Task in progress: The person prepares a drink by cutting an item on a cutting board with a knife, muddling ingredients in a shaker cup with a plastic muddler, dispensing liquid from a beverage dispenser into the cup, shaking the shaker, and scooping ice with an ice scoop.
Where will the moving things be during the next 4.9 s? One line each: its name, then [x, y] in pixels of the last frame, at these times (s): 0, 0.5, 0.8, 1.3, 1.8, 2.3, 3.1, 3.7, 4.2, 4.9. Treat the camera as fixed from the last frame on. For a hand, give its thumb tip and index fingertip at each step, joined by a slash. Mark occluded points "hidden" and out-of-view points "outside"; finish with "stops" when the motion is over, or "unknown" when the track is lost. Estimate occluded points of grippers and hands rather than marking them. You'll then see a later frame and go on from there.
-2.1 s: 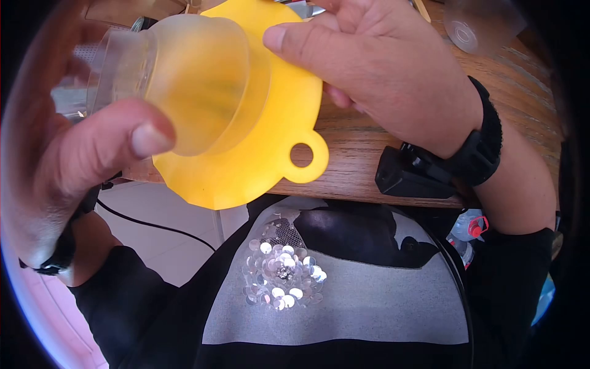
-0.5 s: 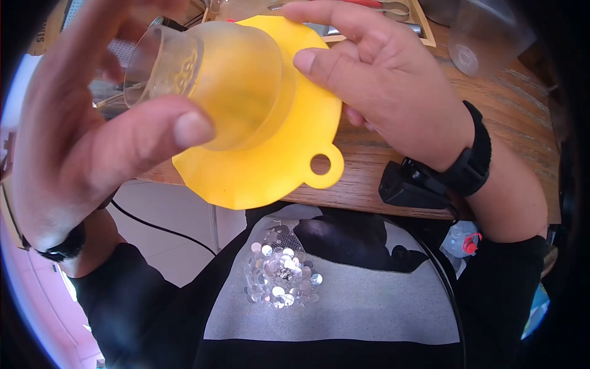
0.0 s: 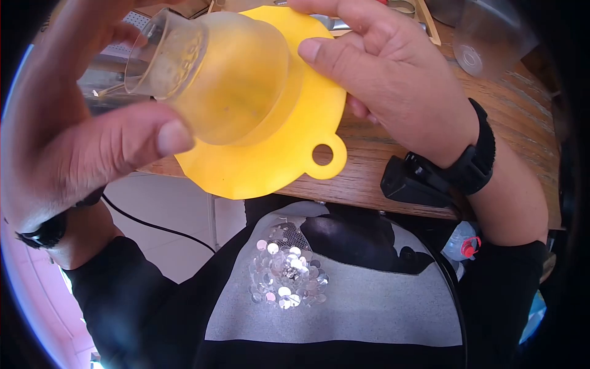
yellow citrus juicer: [258, 103] [258, 97] [255, 101] [253, 101] [242, 97] [243, 94] [225, 88] [220, 108] [289, 124] [275, 110]
frosted plastic shaker lid with strainer: [218, 76] [221, 65] [216, 76] [216, 78] [208, 76] [211, 71] [204, 61] [197, 93] [264, 110] [226, 91]
left hand: [187, 115]/outside [197, 168]/outside [200, 135]/[216, 7] [198, 146]/[214, 8] [201, 134]/[199, 12] [219, 138]/[190, 12] [221, 126]/[202, 9] [215, 181]/[205, 34] [219, 161]/[346, 113] [239, 187]/[242, 21]
right hand: [321, 43]/[273, 21] [328, 35]/[278, 11] [309, 36]/[275, 17] [293, 44]/[259, 18] [299, 38]/[280, 1] [299, 37]/[279, 4] outside outside/[202, 38] outside/[279, 21] [334, 60]/[296, 36]

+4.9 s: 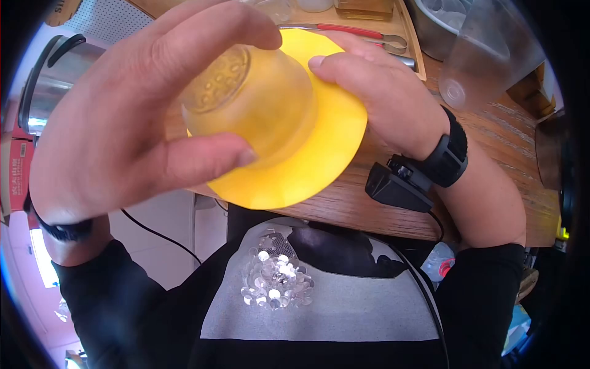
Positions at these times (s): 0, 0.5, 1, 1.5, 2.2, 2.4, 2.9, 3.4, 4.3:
yellow citrus juicer: [277, 120] [299, 113] [311, 106] [314, 104] [306, 98] [306, 99] [311, 92] [305, 97] [309, 85]
frosted plastic shaker lid with strainer: [244, 100] [286, 82] [323, 70] [327, 70] [308, 63] [308, 66] [332, 60] [317, 63] [296, 45]
left hand: [244, 178]/[262, 48] [289, 146]/[291, 11] [315, 149]/outside [313, 145]/outside [306, 124]/outside [290, 120]/[316, 8] [301, 106]/[354, 15] [329, 89]/outside [282, 101]/outside
right hand: [324, 85]/[296, 63] [341, 74]/[321, 61] [358, 71]/[336, 51] [357, 69]/[335, 49] [349, 66]/[332, 54] [350, 67]/[331, 54] [357, 51]/[338, 36] [350, 63]/[339, 51] [351, 29]/[338, 49]

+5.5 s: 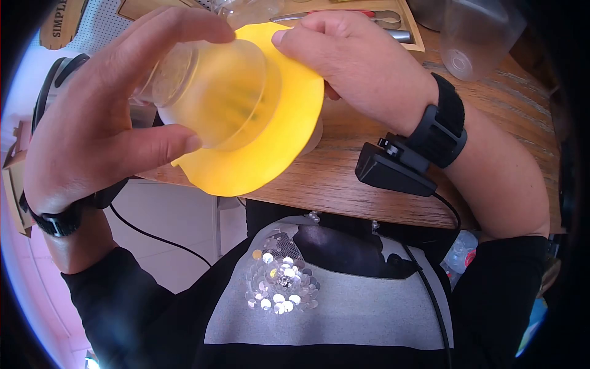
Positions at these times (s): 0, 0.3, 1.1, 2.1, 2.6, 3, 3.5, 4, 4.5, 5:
frosted plastic shaker lid with strainer: [207, 90] [203, 105] [207, 101] [206, 87] [209, 84] [210, 85] [206, 90] [204, 93] [208, 94] [204, 86]
left hand: [209, 151]/[201, 37] [187, 196]/[199, 20] [198, 157]/[204, 42] [214, 138]/[188, 29] [200, 163]/[196, 6] [193, 151]/[214, 22] [191, 156]/[205, 10] [193, 159]/[204, 21] [212, 161]/[210, 27] [205, 151]/[204, 28]
right hand: [274, 32]/[260, 66] [277, 45]/[266, 76] [276, 35]/[260, 65] [279, 28]/[256, 58] [281, 32]/[270, 67] [282, 37]/[273, 70] [279, 35]/[269, 70] [281, 38]/[278, 69] [273, 33]/[259, 63] [271, 35]/[259, 69]

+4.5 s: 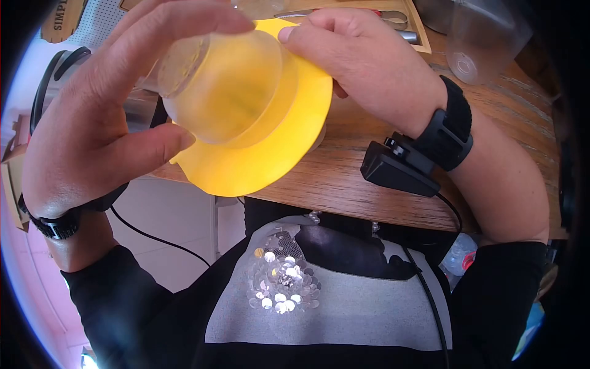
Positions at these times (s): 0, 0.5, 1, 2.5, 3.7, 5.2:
frosted plastic shaker lid with strainer: [218, 83] [212, 75] [203, 86] [203, 88] [205, 80] [250, 60]
left hand: [220, 154]/[221, 13] [213, 143]/[214, 15] [198, 137]/[211, 35] [206, 144]/[192, 27] [197, 130]/[206, 30] [151, 97]/[168, 52]
right hand: [288, 23]/[270, 54] [285, 25]/[270, 60] [285, 25]/[270, 62] [282, 27]/[274, 65] [284, 28]/[275, 68] outside

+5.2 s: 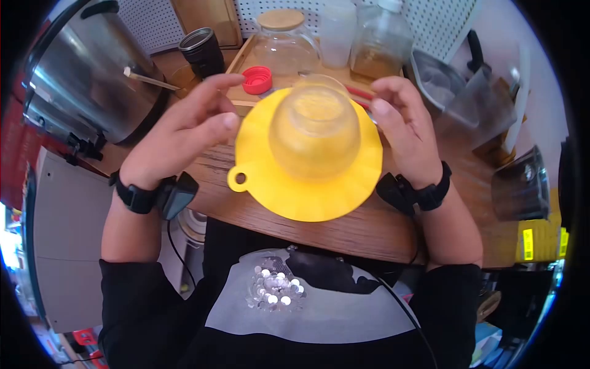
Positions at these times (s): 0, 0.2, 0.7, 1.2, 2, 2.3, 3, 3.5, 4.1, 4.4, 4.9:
yellow citrus juicer: [309, 155] [318, 147] [345, 177] [362, 181] [364, 179] stops
frosted plastic shaker lid with strainer: [315, 127] [315, 127] [365, 168] [380, 170] [380, 167] [367, 161] [360, 163] [359, 160] [371, 163] [359, 159] [367, 160]
left hand: [233, 115]/[243, 79] [260, 102]/[268, 71] [314, 125]/[344, 105] [317, 118]/[346, 103] [313, 114]/[339, 109] [316, 117]/[337, 109] [316, 110]/[334, 108] stops
right hand: [370, 105]/[367, 90] [390, 108]/[387, 44] [390, 206]/[331, 134] [378, 219]/[354, 134] [349, 240]/[360, 116] [343, 250]/[320, 105] [349, 252]/[320, 121] [339, 248]/[321, 115] [336, 235]/[330, 118] [325, 248]/[314, 104] [331, 226]/[321, 101]

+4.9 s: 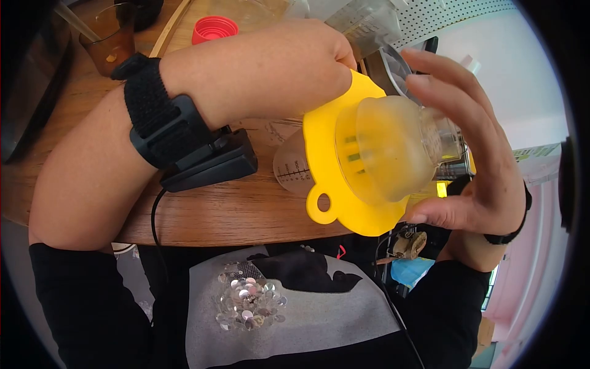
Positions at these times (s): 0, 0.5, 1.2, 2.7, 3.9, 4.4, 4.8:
frosted plastic shaker lid with strainer: [404, 148] [403, 147] [401, 143] [395, 135] stops
left hand: [338, 77]/[341, 79] [337, 77]/[340, 80] [337, 84]/[339, 83] [327, 138]/[339, 102] [322, 96]/[354, 83] [325, 48]/[312, 62] [341, 93]/[308, 101]
right hand: [404, 218]/[413, 88] [405, 214]/[417, 96] [422, 196]/[407, 112] [397, 196]/[395, 97] [386, 216]/[402, 79] [397, 212]/[399, 101] [398, 213]/[404, 86]

